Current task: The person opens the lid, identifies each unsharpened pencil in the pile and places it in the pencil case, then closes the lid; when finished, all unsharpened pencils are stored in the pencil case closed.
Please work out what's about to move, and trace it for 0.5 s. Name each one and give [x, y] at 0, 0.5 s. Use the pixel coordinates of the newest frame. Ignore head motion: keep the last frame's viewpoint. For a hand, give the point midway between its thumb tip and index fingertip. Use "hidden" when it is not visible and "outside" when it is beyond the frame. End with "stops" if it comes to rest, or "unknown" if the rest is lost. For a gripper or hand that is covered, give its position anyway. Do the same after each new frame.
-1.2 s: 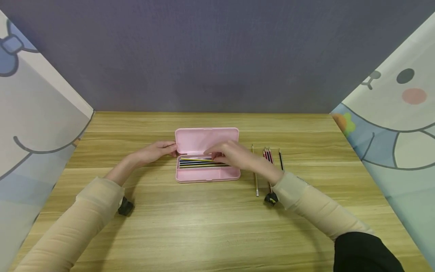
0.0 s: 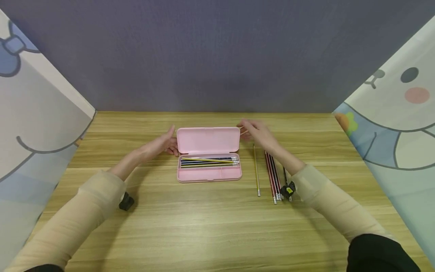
right hand: [240, 122] [233, 130]

